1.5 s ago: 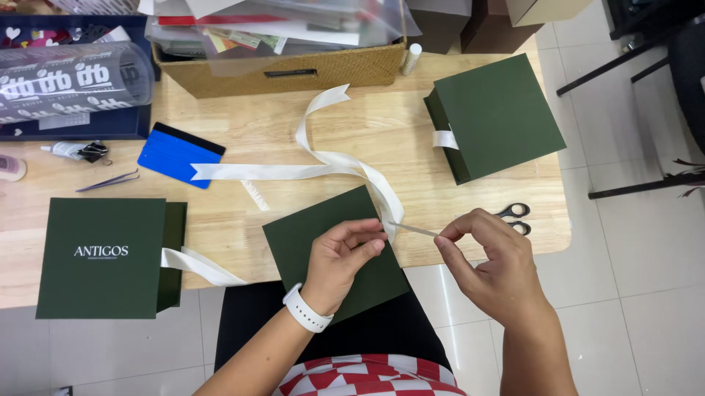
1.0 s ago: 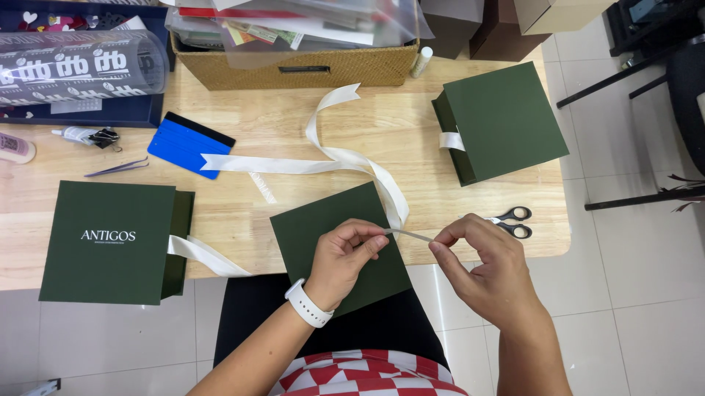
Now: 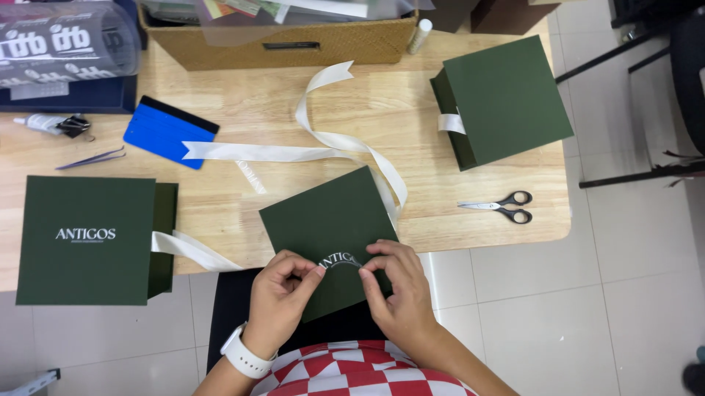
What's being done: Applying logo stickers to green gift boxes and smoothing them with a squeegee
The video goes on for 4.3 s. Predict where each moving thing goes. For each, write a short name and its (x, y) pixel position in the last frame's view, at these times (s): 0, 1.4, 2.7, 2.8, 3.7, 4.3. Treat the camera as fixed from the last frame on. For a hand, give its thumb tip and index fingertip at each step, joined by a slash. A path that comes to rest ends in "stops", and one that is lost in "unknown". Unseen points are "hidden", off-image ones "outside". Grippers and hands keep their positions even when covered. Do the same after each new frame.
ANTIGOS logo sticker: (340, 261) (333, 240) stops
left hand: (322, 268)/(319, 277) (311, 249)/(311, 264) stops
right hand: (365, 270)/(366, 271) (359, 235)/(362, 240) stops

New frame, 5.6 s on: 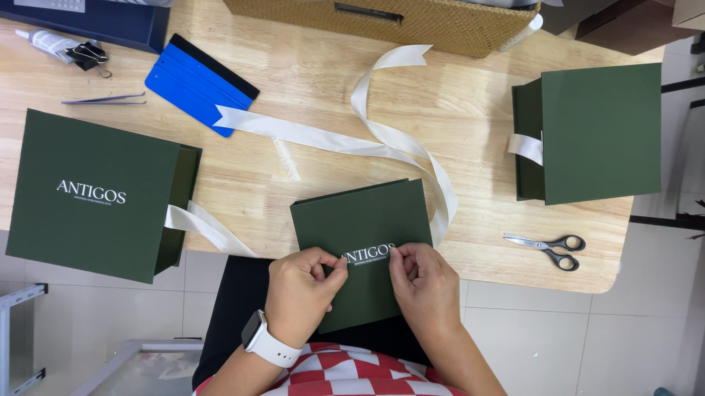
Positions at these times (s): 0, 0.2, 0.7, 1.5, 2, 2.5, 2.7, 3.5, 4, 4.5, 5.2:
left hand: (345, 260)/(340, 277) (346, 260)/(340, 278) (345, 261)/(341, 278) (345, 261)/(340, 277) (340, 269)/(333, 275) (358, 312)/(310, 240) (353, 314)/(310, 239) (353, 319)/(309, 240) (289, 188)/(278, 166) (301, 177)/(269, 133) (291, 174)/(275, 129)
right hand: (394, 252)/(398, 259) (394, 252)/(398, 259) (394, 252)/(398, 259) (395, 251)/(398, 261) (403, 249)/(410, 250) (367, 299)/(388, 248) (341, 308)/(362, 251) (344, 299)/(375, 245) (373, 341)/(391, 290) (389, 308)/(394, 279) (395, 305)/(399, 284)

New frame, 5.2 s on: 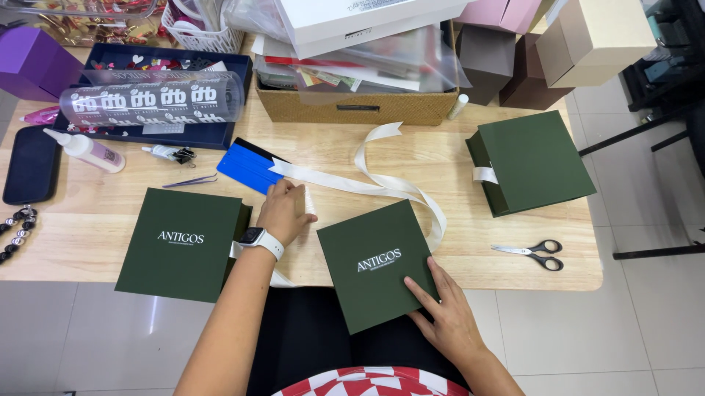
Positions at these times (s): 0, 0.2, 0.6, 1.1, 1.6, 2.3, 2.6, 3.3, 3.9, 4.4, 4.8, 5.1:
green gift box with white ribbon: (379, 265) (380, 265) (379, 265) (322, 234) (308, 228) stops
green gift box with white ribbon: (533, 161) (533, 161) (533, 161) (533, 161) (538, 159) (452, 257) (452, 257) (458, 251) (472, 237) (470, 240) (458, 240) (459, 243)
ANTIGOS logo sticker: (308, 202) (308, 203) (312, 208) (312, 213) (384, 256) (399, 262) (405, 279) (435, 299) (434, 283) (437, 286) (434, 289) (439, 299)
black-handled scissors: (531, 252) (531, 252) (531, 252) (531, 252) (531, 252) (530, 253) (540, 243) (499, 205) stops
left hand: (316, 218)/(303, 188) (316, 218)/(304, 190) (314, 217)/(314, 202) (320, 218)/(324, 213) (395, 261)/(392, 269) (402, 271)/(408, 278) (409, 286)/(411, 299) (436, 296)/(445, 310) (431, 278)/(447, 293) (435, 280)/(451, 295) (433, 285)/(449, 297) (438, 294)/(453, 309)
right hand: (409, 308)/(406, 279) (408, 308)/(409, 277) (410, 308)/(408, 280) (357, 280)/(353, 251) (521, 192)/(522, 209) (523, 241)/(515, 249) (539, 248)/(542, 236) (547, 250)/(515, 243) (546, 294)/(559, 244) (564, 293)/(562, 271) (513, 261)/(508, 245) (599, 358)/(569, 332)

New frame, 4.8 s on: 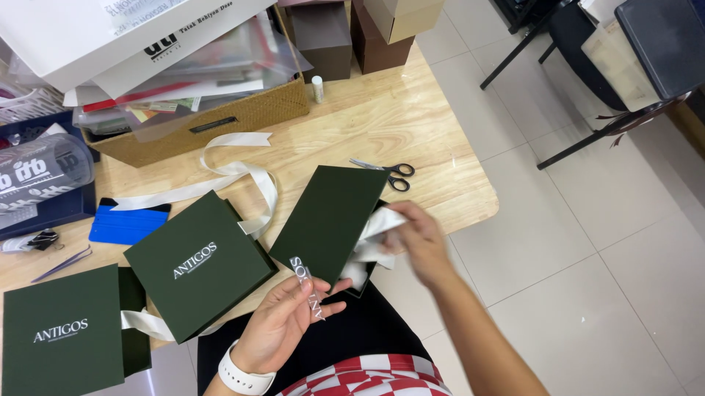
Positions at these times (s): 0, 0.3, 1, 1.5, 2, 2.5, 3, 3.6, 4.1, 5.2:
green gift box with white ribbon: (197, 266) (197, 266) (193, 265) (194, 270) (185, 276) stops
green gift box with white ribbon: (331, 228) (335, 229) (333, 229) (332, 220) (318, 245) (309, 246) stops
ANTIGOS logo sticker: (307, 288) (326, 293) (269, 250) (269, 277) (266, 286) (291, 284) (283, 284) (283, 288) stops
left hand: (309, 284)/(327, 289) (326, 288)/(345, 295) (272, 259)/(270, 262) (271, 280)/(266, 288) (265, 294)/(270, 295) (297, 280)/(296, 293) (302, 277)/(298, 273) stops
right hand: (394, 225)/(385, 212) (498, 281)/(471, 268) (360, 243)/(398, 189) (366, 201)/(355, 151) (346, 217)/(330, 170) (306, 270)/(301, 266) (305, 274)/(299, 263) (303, 279)/(296, 268) stops

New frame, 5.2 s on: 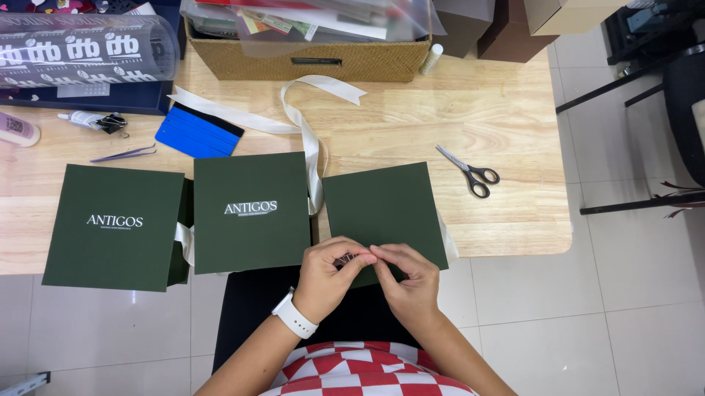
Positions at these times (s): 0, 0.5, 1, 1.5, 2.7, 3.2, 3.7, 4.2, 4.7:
ANTIGOS logo sticker: (348, 260) (351, 259) (352, 263) (370, 258) (350, 234) (363, 238) (375, 234) (392, 226) (389, 225)
left hand: (373, 253)/(372, 255) (375, 257)/(373, 257) (378, 262)/(376, 263) (362, 276)/(356, 277) (350, 251)/(347, 251) (362, 254)/(363, 256) (363, 250)/(362, 245) (374, 233)/(379, 225) (373, 230)/(376, 228)
right hand: (374, 258)/(371, 248) (375, 261)/(373, 248) (381, 258)/(375, 257) (403, 216)/(399, 217) (438, 169)/(435, 168) (369, 253)/(371, 252) (398, 235)/(398, 233) (411, 230)/(412, 230) (411, 227)/(411, 226)

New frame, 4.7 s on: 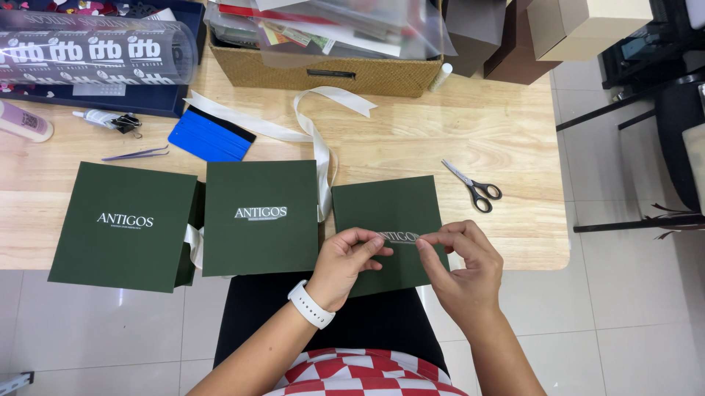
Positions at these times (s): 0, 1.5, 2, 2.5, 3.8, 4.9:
left hand: (382, 240)/(384, 239) (375, 238)/(373, 249) (377, 238)/(375, 246) (377, 233)/(375, 246) (375, 230)/(368, 242) (375, 230)/(368, 242)
right hand: (422, 240)/(422, 238) (415, 241)/(416, 246) (419, 240)/(417, 246) (417, 232)/(415, 238) (413, 223)/(413, 232) (413, 224)/(412, 233)

